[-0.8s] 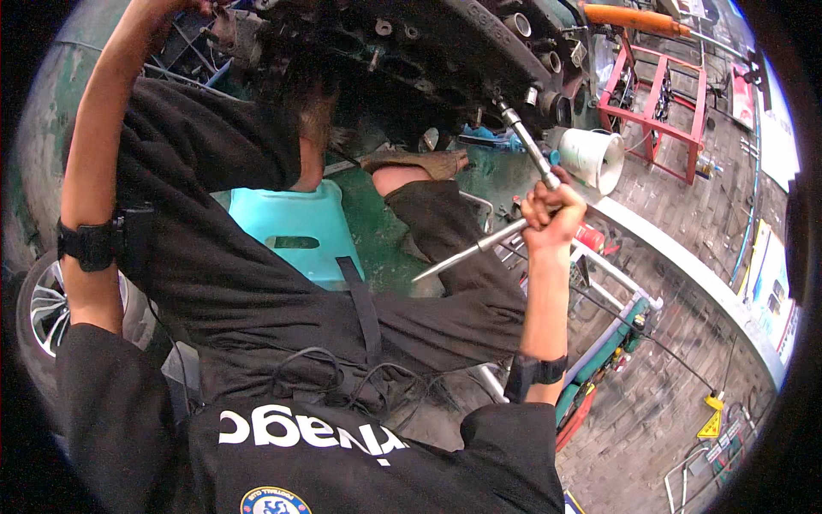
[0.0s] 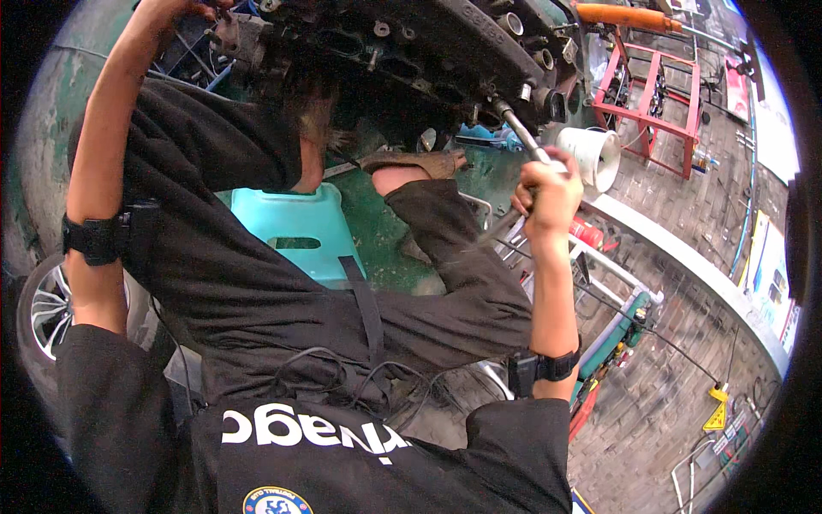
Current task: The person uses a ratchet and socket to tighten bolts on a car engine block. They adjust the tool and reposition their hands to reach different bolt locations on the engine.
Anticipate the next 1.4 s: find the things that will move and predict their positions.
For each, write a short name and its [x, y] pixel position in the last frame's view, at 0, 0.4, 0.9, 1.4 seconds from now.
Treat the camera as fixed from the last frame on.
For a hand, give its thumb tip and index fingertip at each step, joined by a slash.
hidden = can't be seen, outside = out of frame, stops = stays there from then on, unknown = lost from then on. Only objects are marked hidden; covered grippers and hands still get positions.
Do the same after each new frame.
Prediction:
chrome socket wrench with extension and long handle: [539, 162] [529, 175] [549, 164] [546, 167]
right hand: [533, 167]/[545, 150] [533, 169]/[560, 133] [543, 164]/[552, 162] [541, 172]/[561, 163]

